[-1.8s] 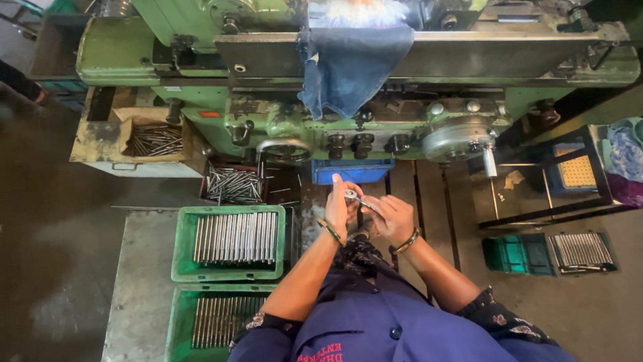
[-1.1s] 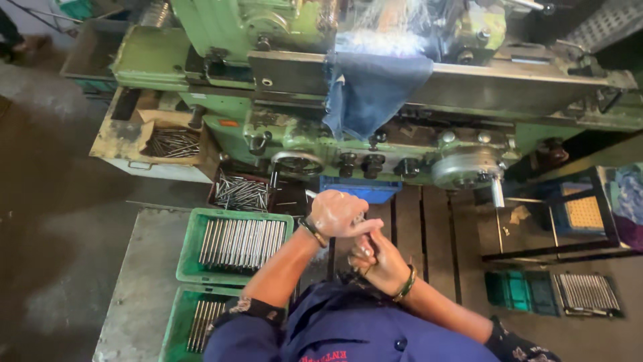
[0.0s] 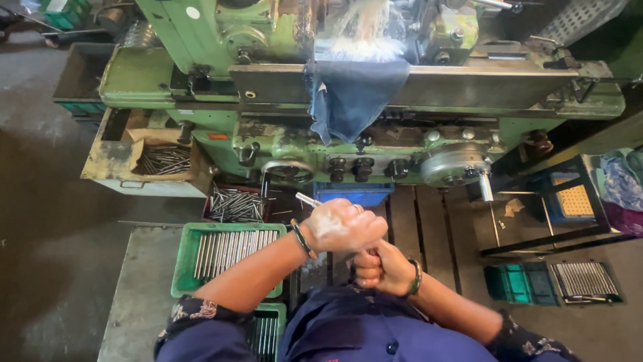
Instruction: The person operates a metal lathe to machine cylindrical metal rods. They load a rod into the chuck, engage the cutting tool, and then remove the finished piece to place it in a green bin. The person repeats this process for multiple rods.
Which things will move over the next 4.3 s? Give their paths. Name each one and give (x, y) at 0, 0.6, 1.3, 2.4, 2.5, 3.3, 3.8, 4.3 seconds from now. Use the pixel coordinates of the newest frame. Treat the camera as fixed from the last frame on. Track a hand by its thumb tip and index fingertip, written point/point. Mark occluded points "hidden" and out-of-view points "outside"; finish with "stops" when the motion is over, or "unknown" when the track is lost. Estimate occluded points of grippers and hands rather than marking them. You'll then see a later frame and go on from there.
steel rod: (328, 211) (331, 208) (315, 121) outside outside outside outside outside
steel rod: hidden hidden outside outside outside outside (384, 3) (381, 8)
ring-shaped metal lathe dog: hidden (360, 228) (289, 117) hidden hidden hidden outside outside
tailstock lever with black knob: (496, 3) (496, 3) (496, 3) outside outside outside outside outside
left hand: (374, 234)/(364, 232) (375, 230)/(361, 220) (308, 121)/(301, 115) outside outside outside outside outside
right hand: (363, 238)/(382, 259) (379, 222)/(373, 244) (492, 93)/(483, 94) outside outside outside outside outside

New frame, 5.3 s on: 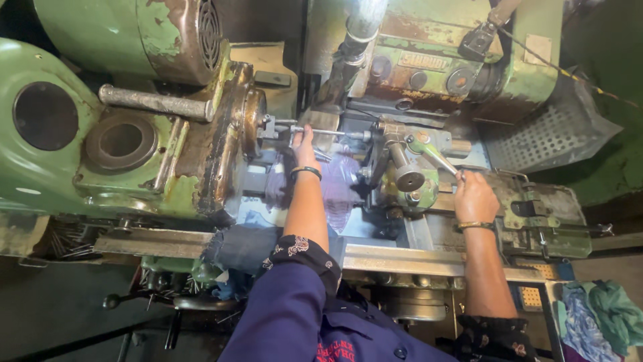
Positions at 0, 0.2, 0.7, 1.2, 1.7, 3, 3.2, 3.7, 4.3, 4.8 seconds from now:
steel rod: (320, 131) (321, 132) (317, 132) (293, 163) hidden hidden hidden hidden hidden hidden
steel rod: (318, 154) (319, 156) (293, 163) (245, 176) outside outside outside outside hidden hidden
ring-shaped metal lathe dog: hidden hidden hidden (246, 164) outside outside outside outside outside outside
tailstock lever with black knob: (440, 160) (444, 156) (456, 164) (456, 164) (456, 164) hidden hidden hidden hidden hidden
left hand: (307, 117)/(311, 118) (307, 115)/(310, 116) (306, 118)/(305, 119) (257, 175)/(243, 146) outside outside outside outside outside outside
right hand: (460, 176)/(463, 173) (471, 170)/(470, 162) (540, 287)/(532, 286) (462, 275)/(463, 278) (246, 358)/outside outside outside outside outside outside

